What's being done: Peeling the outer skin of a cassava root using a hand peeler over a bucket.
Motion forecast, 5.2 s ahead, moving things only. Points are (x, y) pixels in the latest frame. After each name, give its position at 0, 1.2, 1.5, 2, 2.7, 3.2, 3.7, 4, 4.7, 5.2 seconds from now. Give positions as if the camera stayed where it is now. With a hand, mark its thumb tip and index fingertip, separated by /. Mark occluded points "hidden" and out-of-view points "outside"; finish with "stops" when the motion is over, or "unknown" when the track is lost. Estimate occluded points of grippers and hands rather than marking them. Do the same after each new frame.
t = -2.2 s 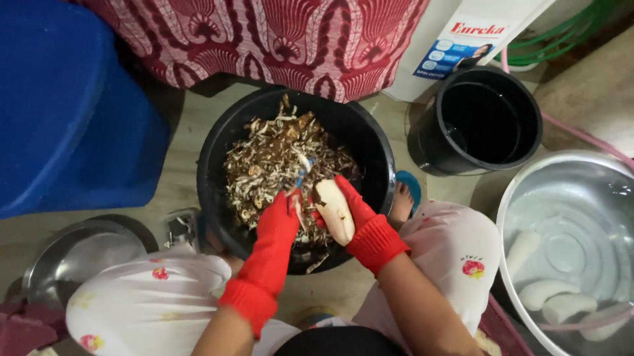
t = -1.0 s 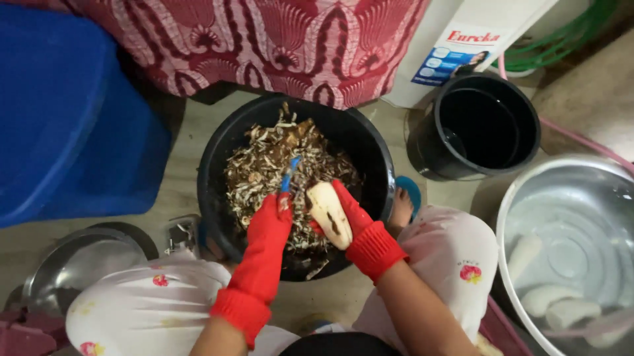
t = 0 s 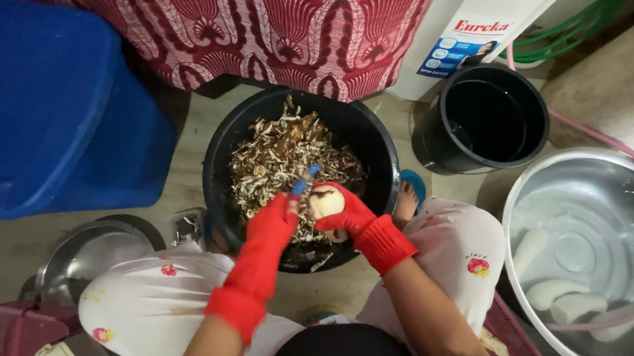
peeled cassava root: (328, 205) (328, 192) (327, 194) (328, 203) (333, 205) (332, 204) (329, 200) (330, 201) (332, 201) (328, 207)
blue hand peeler: (301, 185) (314, 189) (303, 188) (306, 190) (319, 185) (316, 193) (308, 185) (318, 204) (305, 179) (301, 181)
left hand: (296, 204)/(289, 202) (309, 207)/(297, 203) (301, 202)/(290, 200) (300, 205)/(292, 204) (315, 198)/(305, 191) (305, 210)/(297, 200) (304, 203)/(296, 199) (306, 216)/(299, 204) (303, 197)/(294, 197) (297, 197)/(289, 195)
right hand: (308, 233)/(315, 188) (318, 217)/(330, 171) (322, 208)/(335, 162) (311, 207)/(324, 178) (339, 175)/(319, 194) (320, 211)/(323, 180) (316, 212)/(322, 180) (320, 203)/(327, 178) (327, 204)/(323, 195) (330, 203)/(318, 205)

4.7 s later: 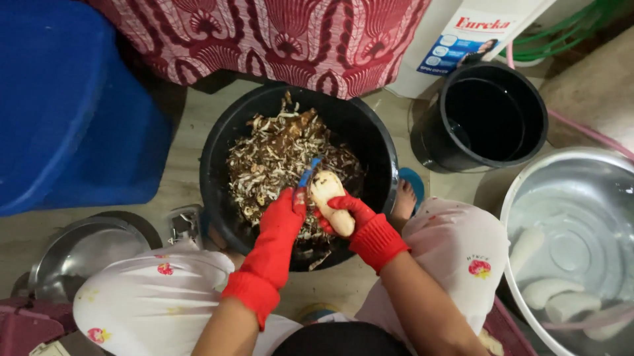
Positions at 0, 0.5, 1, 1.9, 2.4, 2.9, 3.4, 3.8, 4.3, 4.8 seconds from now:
blue hand peeler: (305, 178) (301, 180) (304, 177) (311, 204) (284, 172) (293, 179) (296, 184) (321, 198) (299, 175) (306, 181)
left hand: (303, 197)/(294, 196) (297, 196)/(289, 194) (296, 197)/(295, 196) (299, 219)/(297, 206) (278, 195)/(270, 190) (288, 188)/(303, 188) (295, 189)/(302, 191) (312, 211)/(306, 198) (294, 190)/(287, 178) (293, 201)/(289, 185)
right hand: (327, 204)/(323, 194) (331, 203)/(318, 204) (326, 197)/(323, 177) (312, 225)/(316, 187) (313, 240)/(308, 195) (317, 214)/(330, 169) (317, 210)/(328, 172) (316, 222)/(322, 174) (314, 239)/(314, 190) (322, 244)/(316, 201)

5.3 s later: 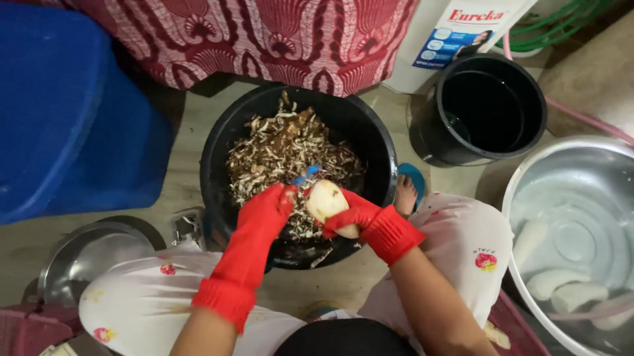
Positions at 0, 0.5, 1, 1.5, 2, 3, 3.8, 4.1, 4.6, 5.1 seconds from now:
peeled cassava root: (330, 207) (321, 203) (320, 193) (326, 190) (326, 197) (332, 190) (331, 196) (329, 203) (340, 194) (332, 199)
blue hand peeler: (301, 180) (294, 180) (305, 184) (318, 193) (293, 175) (297, 178) (317, 206) (283, 182) (332, 207) (319, 204)
left hand: (291, 199)/(286, 189) (287, 191)/(279, 186) (296, 194)/(287, 190) (306, 203)/(298, 193) (287, 188)/(280, 187) (290, 193)/(286, 191) (308, 216)/(305, 200) (287, 195)/(280, 189) (318, 223)/(319, 205) (307, 216)/(306, 214)
right hand: (322, 228)/(315, 200) (312, 225)/(318, 178) (320, 214)/(322, 171) (319, 210)/(326, 171) (318, 216)/(323, 175) (316, 218)/(325, 177) (341, 171)/(315, 180) (348, 174)/(313, 186) (343, 159)/(322, 174) (334, 165)/(324, 182)

